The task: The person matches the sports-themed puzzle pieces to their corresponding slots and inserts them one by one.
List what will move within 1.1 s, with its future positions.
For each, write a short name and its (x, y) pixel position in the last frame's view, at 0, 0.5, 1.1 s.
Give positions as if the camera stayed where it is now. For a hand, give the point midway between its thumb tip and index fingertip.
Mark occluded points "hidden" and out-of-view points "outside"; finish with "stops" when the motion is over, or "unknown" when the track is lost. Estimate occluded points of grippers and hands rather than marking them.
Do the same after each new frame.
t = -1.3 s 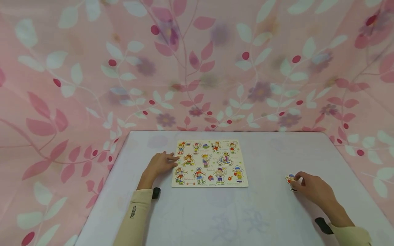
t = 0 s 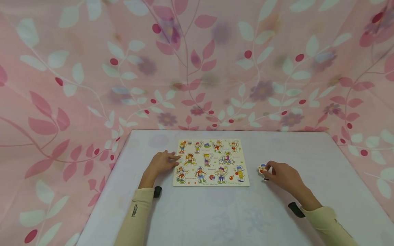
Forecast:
child-shaped sports puzzle piece: (263, 172) (243, 172) (240, 173)
right hand: (265, 175) (246, 173) (240, 175)

